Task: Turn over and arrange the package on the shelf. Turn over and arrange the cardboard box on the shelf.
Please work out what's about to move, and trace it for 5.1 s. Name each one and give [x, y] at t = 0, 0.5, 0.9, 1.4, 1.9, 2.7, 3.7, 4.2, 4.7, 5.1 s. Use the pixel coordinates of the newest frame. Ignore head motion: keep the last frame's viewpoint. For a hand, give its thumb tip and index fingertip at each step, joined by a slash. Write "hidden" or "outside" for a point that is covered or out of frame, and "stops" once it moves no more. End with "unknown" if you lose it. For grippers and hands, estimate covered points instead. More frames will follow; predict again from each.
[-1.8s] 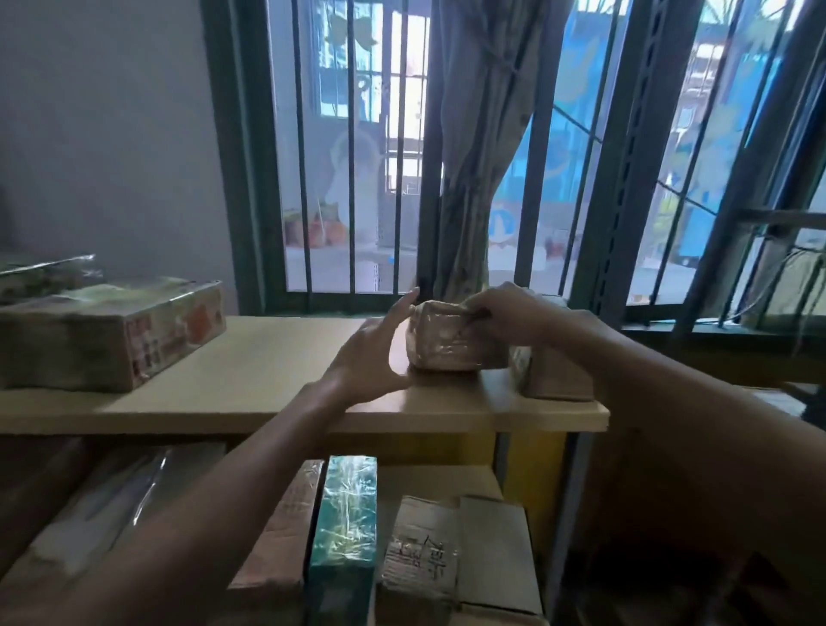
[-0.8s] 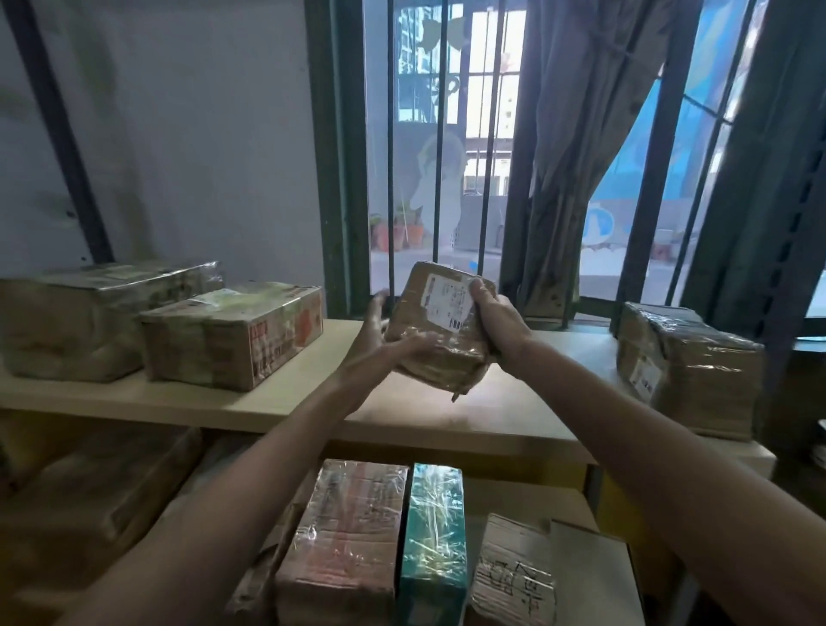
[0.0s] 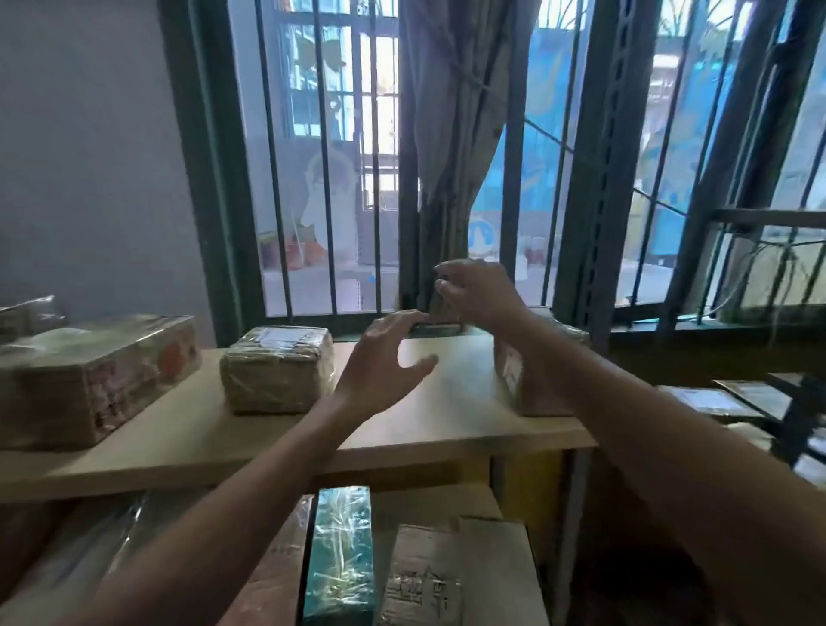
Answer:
long brown taped parcel with white labels: [536, 374] [532, 377] [482, 341] [454, 333] [464, 329] [415, 371] hidden hidden hidden hidden
left hand: [439, 352]/[427, 309] [502, 398]/[493, 351] [458, 392]/[423, 292] [416, 322]/[430, 344] [441, 352]/[437, 336] [347, 357]/[354, 353] outside unknown
right hand: [434, 279]/[432, 269] [489, 350]/[489, 327] [467, 273]/[458, 286] [459, 269]/[465, 256] [447, 273]/[475, 256] [368, 290]/[377, 262] outside outside outside outside

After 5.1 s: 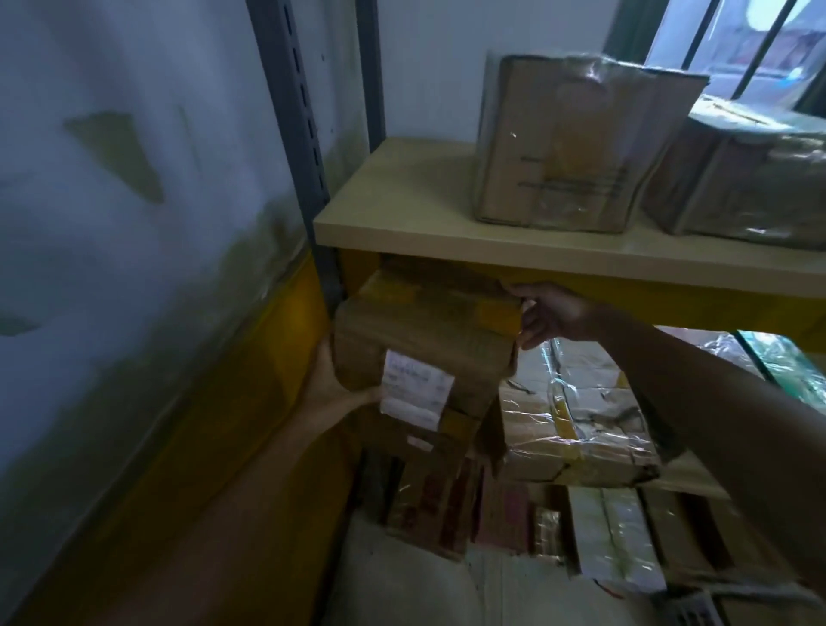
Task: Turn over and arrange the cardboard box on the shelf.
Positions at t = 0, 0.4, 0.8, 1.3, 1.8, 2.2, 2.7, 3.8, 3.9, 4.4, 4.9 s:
brown box with green handwriting: [426, 368] [422, 362] [425, 364] [421, 366] [409, 363] stops
large box with yellow tape and blue sticker: [574, 413] [574, 413] [574, 413] [574, 413] [574, 413] [711, 398] [811, 415] [718, 485] [702, 485] [614, 454] [570, 405]
left hand: [389, 385]/[349, 326] [360, 341]/[356, 341] [395, 374]/[365, 342] [390, 397]/[384, 359] [499, 438]/[497, 408] [540, 480]/[497, 424] [556, 393]/[512, 365] [567, 490]/[515, 453] [578, 500]/[521, 461] [543, 462]/[499, 449] [536, 467]/[491, 423]
right hand: [501, 285]/[498, 313] [443, 321]/[461, 291] [458, 316]/[475, 303] [447, 360]/[453, 331] [587, 399]/[596, 379] [611, 430]/[612, 402] [676, 345]/[678, 314] [708, 310]/[702, 288] [702, 307]/[694, 295] [625, 405]/[641, 384] [592, 453]/[608, 429]

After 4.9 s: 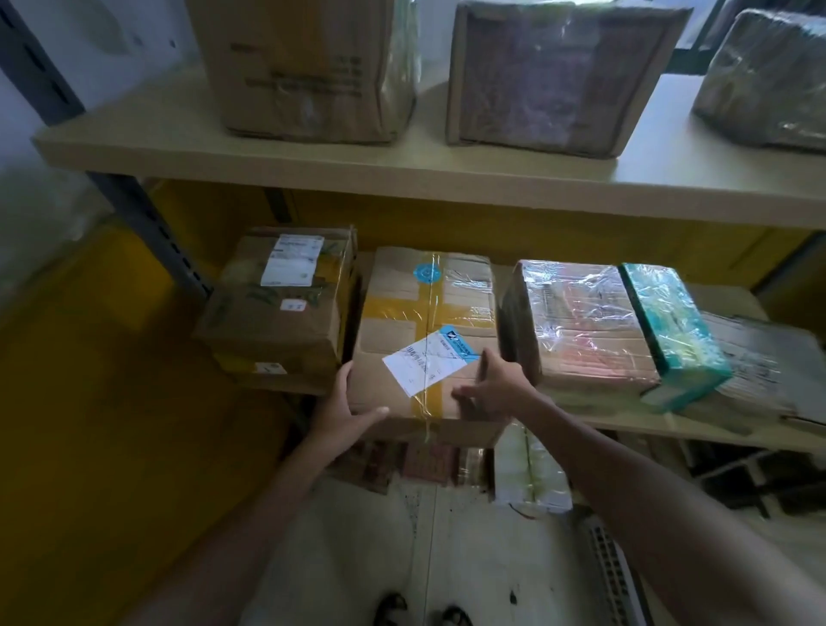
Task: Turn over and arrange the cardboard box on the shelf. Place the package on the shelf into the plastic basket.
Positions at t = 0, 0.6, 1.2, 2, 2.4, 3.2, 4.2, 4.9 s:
large box with yellow tape and blue sticker: [426, 342] [387, 330] stops
reddish-brown box wrapped in clear tape: [578, 333] [578, 333] [563, 333] [613, 366] [605, 369] [610, 362] outside [757, 616]
left hand: [387, 405]/[353, 364] [492, 387]/[483, 344] [535, 391]/[513, 369] [582, 412]/[559, 351] [603, 414]/[559, 352] [592, 389]/[566, 362] outside/[795, 554] outside/[717, 613]
right hand: [450, 388]/[472, 365] [551, 320]/[551, 307] [608, 397]/[612, 324] [652, 289]/[632, 298] [679, 290]/[663, 317] [673, 346]/[666, 309] outside outside

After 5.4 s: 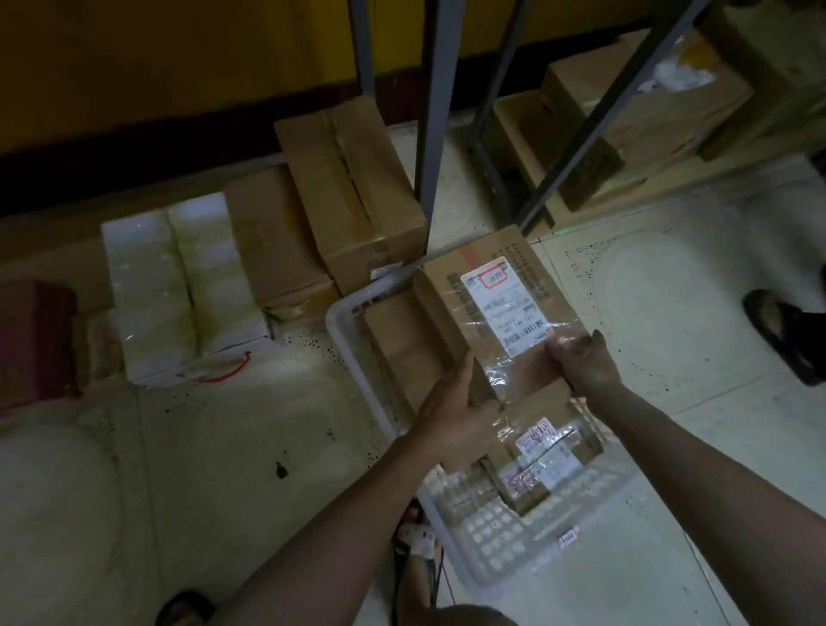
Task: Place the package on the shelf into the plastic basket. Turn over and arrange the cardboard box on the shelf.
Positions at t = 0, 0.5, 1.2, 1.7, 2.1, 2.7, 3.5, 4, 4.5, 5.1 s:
left hand: [502, 397]/[471, 341] [22, 84]/outside unknown
right hand: [549, 342]/[585, 336] outside unknown

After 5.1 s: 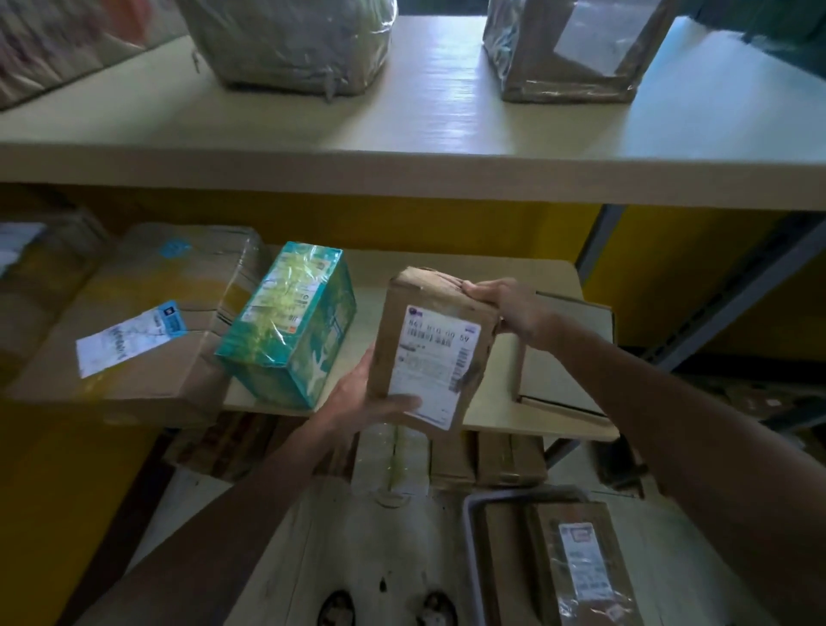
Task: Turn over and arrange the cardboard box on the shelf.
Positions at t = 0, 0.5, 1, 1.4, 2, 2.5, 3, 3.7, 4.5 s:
small corrugated box with black handwriting: [432, 355] [423, 352] [388, 340] stops
flat plain cardboard box: [568, 361] [568, 361] [568, 361] [568, 361] [534, 354] [536, 344] [538, 369] [568, 365] [534, 387]
left hand: [427, 400]/[403, 349] [410, 369]/[396, 366] [378, 372]/[356, 327] [477, 423]/[485, 382] [488, 416]/[487, 366] [508, 368]/[470, 317] [485, 384]/[462, 351] [529, 412]/[505, 358] [257, 495]/[248, 465]
right hand: [461, 283]/[452, 305] [427, 320]/[439, 307] [419, 353]/[433, 329] [541, 371]/[581, 327] [536, 420]/[547, 364] [574, 298]/[575, 323] [612, 297]/[590, 311] [586, 370]/[608, 335] [308, 360]/[311, 332]

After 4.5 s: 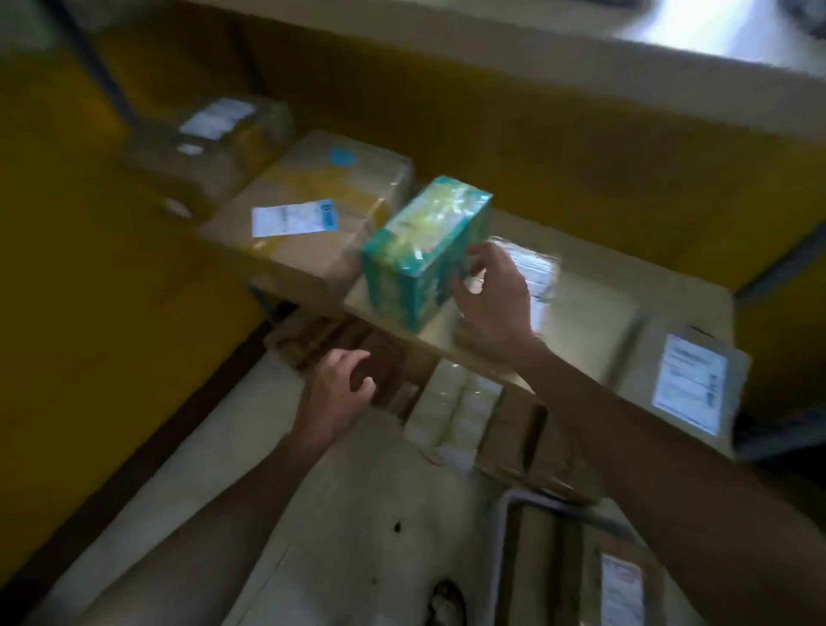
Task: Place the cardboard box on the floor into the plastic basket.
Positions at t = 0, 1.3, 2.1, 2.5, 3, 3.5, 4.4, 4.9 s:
brown box with red stripe and print: [310, 338] [310, 338] [304, 339] [294, 342] [292, 342] [306, 343] stops
left hand: [367, 379]/[365, 354] [201, 337]/[202, 323] [286, 360]/[273, 330] [279, 352]/[263, 314] [283, 335]/[278, 315] [289, 359]/[287, 334] [353, 398]/[358, 373] [349, 357]/[348, 346]
right hand: [453, 280]/[464, 257] [252, 329]/[262, 324] [309, 362]/[317, 340] [314, 328]/[319, 328] [307, 332]/[326, 314] [332, 328]/[347, 315] [379, 375]/[393, 362] [391, 366]/[385, 358]

